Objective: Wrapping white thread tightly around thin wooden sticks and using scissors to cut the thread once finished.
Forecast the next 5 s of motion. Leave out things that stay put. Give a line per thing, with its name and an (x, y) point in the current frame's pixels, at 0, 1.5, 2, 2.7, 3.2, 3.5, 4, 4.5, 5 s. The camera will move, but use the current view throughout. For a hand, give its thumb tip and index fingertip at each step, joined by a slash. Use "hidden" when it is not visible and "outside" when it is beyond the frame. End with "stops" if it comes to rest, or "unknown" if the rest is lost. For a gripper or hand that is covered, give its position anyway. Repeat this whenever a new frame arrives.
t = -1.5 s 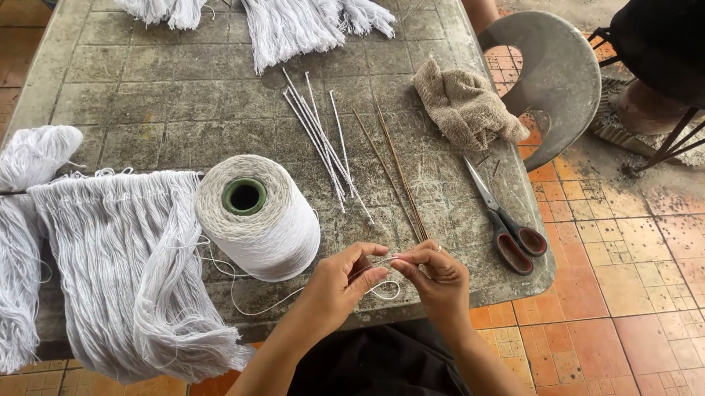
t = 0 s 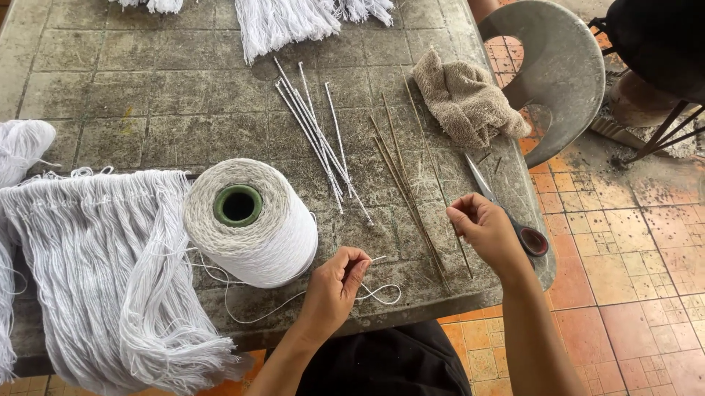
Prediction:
thin wooden stick: (438, 178) hidden (432, 232) (477, 281) (483, 290) (479, 293) (487, 299) (486, 298) (499, 298)
loose strand of white thread: (289, 301) (284, 304) (283, 308) (290, 315) (282, 325) (284, 325) (282, 325) (282, 325) (288, 321)
left hand: (367, 265)/(370, 270) (367, 265)/(370, 268) (363, 262)/(366, 263) (400, 288)/(400, 285) (405, 295)/(407, 289) (402, 298)/(403, 292) (404, 303)/(403, 299) (397, 299)/(401, 289) (411, 306)/(405, 304)
right hand: (448, 212)/(452, 218) (418, 229)/(421, 235) (458, 212)/(455, 201) (413, 286)/(412, 279) (428, 291)/(422, 285) (418, 309)/(416, 285) (419, 301)/(407, 296) (422, 296)/(406, 293) (421, 294)/(406, 288)

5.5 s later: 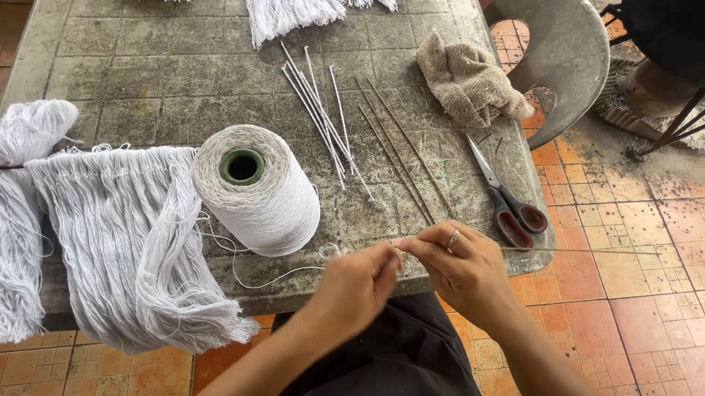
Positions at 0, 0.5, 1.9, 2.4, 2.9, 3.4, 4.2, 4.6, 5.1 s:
thin wooden stick: (518, 249) (500, 242) (508, 229) (502, 229) (491, 227) (496, 227) (497, 227) (496, 224) (483, 225)
loose strand of white thread: (292, 271) (287, 275) (272, 283) (264, 286) (283, 287) (291, 288) (282, 289) (279, 292) (285, 298)
left hand: (397, 263)/(392, 273) (399, 276)/(395, 287) (389, 240)/(382, 261) (379, 220)/(383, 238) (401, 250)/(402, 262) (405, 262)/(405, 272) (403, 257)/(399, 275) (399, 254)/(402, 265) (404, 269)/(403, 276)
right hand: (426, 244)/(399, 242) (412, 249)/(395, 242) (406, 247)/(394, 254) (412, 250)/(405, 255) (423, 238)/(411, 236) (417, 235)/(415, 230) (417, 243)/(410, 239) (420, 237)/(414, 239) (411, 235)/(405, 236)

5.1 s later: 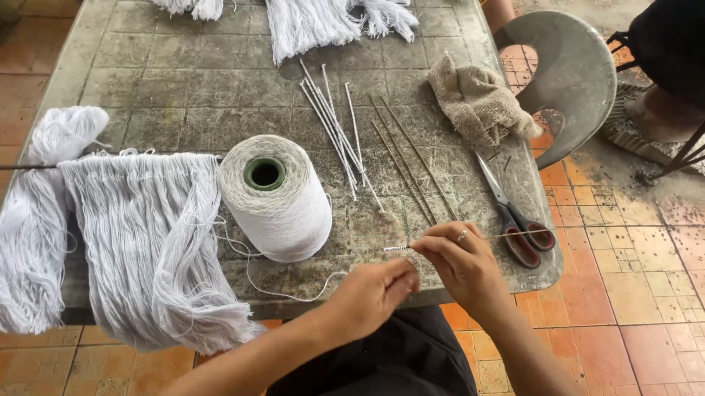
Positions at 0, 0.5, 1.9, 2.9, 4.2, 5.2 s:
thin wooden stick: (493, 236) (480, 232) (484, 239) (499, 253) (489, 250) (478, 247)
loose strand of white thread: (300, 299) (291, 297) (280, 279) (291, 263) (298, 282) (299, 285)
left hand: (416, 276)/(414, 284) (410, 278)/(403, 287) (411, 245)/(415, 260) (423, 249)/(415, 273) (420, 289)/(414, 306) (417, 298)/(420, 316)
right hand: (423, 244)/(417, 245) (410, 246)/(405, 243) (416, 251)/(411, 255) (424, 269)/(437, 259) (421, 259)/(415, 253) (416, 260)/(413, 256)

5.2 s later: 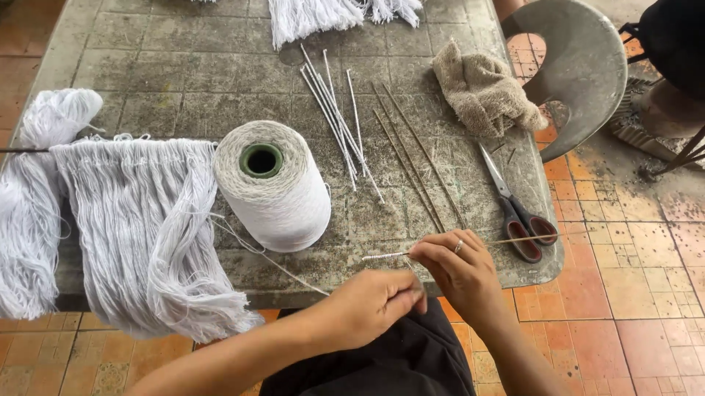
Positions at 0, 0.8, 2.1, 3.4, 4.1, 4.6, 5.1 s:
thin wooden stick: (479, 244) (479, 253) (484, 250) (448, 264) (387, 157) (397, 159) (402, 166)
loose strand of white thread: (297, 279) (396, 239) (306, 266) (305, 265) stops
left hand: (416, 295)/(419, 313) (391, 224)/(392, 244) (407, 292)/(403, 312) (395, 323)/(402, 334) (403, 246)/(410, 237) (404, 247)/(407, 241) (399, 246)/(402, 238)
right hand: (416, 256)/(414, 253) (422, 268)/(412, 265) (424, 262)/(408, 258) (401, 319)/(394, 317) (401, 263)/(416, 241) (407, 263)/(407, 243) (389, 270)/(385, 257)

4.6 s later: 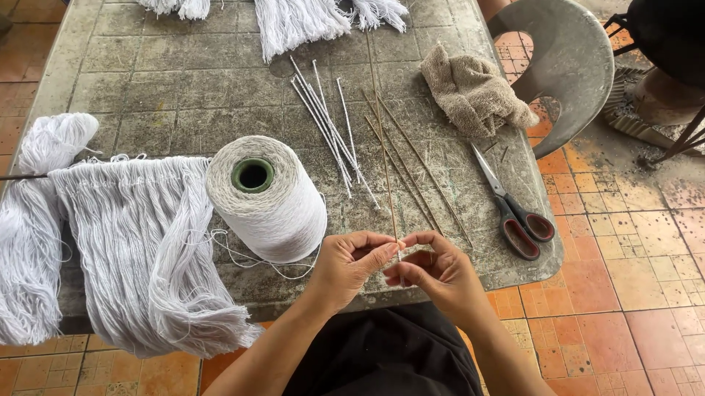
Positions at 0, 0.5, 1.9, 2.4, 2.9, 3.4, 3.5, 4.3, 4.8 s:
thin wooden stick: (386, 165) (391, 171) (392, 211) (391, 215) (386, 209) (375, 192) (371, 197) (394, 182) (381, 189)
loose strand of white thread: (295, 276) (295, 276) (295, 273) (293, 266) (287, 264) stops
right hand: (401, 267)/(401, 248) (385, 275)/(381, 262) (392, 268)/(404, 262) (400, 257)/(401, 271) (407, 257)/(392, 280) (393, 262)/(393, 264) (397, 259)/(396, 268) (396, 260)/(375, 268) (399, 259)/(386, 273)

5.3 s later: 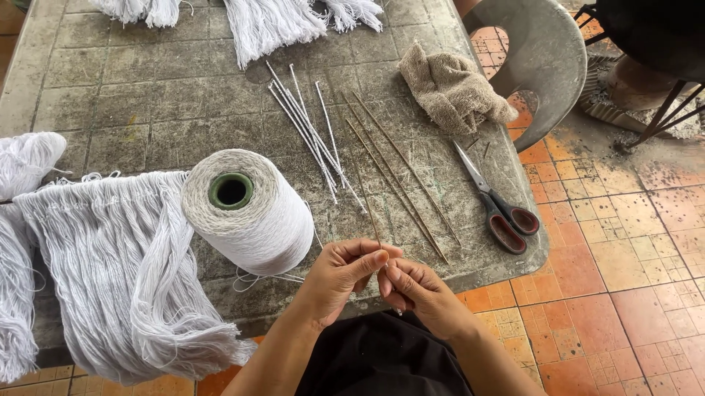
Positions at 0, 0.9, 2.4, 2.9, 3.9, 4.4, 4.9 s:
thin wooden stick: (367, 207) (358, 215) (357, 229) (361, 234) (360, 232) (360, 232) (371, 225)
left hand: (387, 256)/(400, 254) (392, 264)/(381, 271) (386, 258)/(360, 265) (374, 256)/(394, 241) (377, 250)/(383, 256) (377, 248)/(371, 261) (380, 249)/(387, 250)
right hand: (391, 269)/(387, 296) (393, 279)/(394, 303) (390, 290)/(393, 317) (400, 293)/(400, 319) (402, 294)/(404, 320) (395, 295)/(399, 321) (391, 265)/(381, 278)

